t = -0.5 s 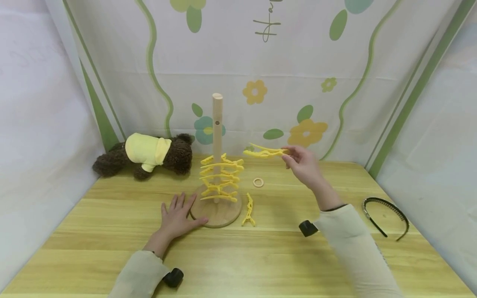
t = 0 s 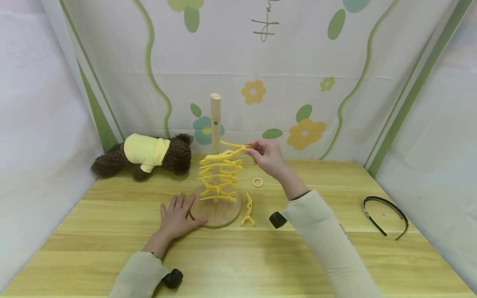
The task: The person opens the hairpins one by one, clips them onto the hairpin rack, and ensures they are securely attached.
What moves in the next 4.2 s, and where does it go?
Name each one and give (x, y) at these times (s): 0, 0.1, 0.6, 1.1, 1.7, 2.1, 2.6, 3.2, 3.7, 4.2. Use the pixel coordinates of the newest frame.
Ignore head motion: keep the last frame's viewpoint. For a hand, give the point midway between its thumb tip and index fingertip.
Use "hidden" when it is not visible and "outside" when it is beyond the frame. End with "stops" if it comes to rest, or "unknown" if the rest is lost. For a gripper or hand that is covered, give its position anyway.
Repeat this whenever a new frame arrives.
yellow hair clip: (230, 151) (226, 151) (217, 149) (220, 147) stops
yellow hair clip: (249, 210) (249, 210) (249, 210) (249, 210) (249, 210) (249, 210) (249, 210) (248, 210) (252, 208) (259, 206)
right hand: (245, 150) (241, 149) (232, 149) (233, 148) (246, 148) (254, 183) (252, 208) (251, 221) (261, 217) (267, 213)

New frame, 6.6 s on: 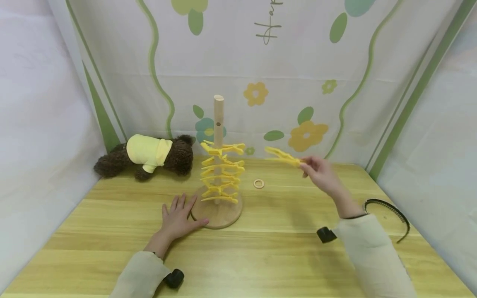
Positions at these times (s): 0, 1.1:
yellow hair clip: (285, 158) (224, 130)
right hand: (300, 164) (240, 132)

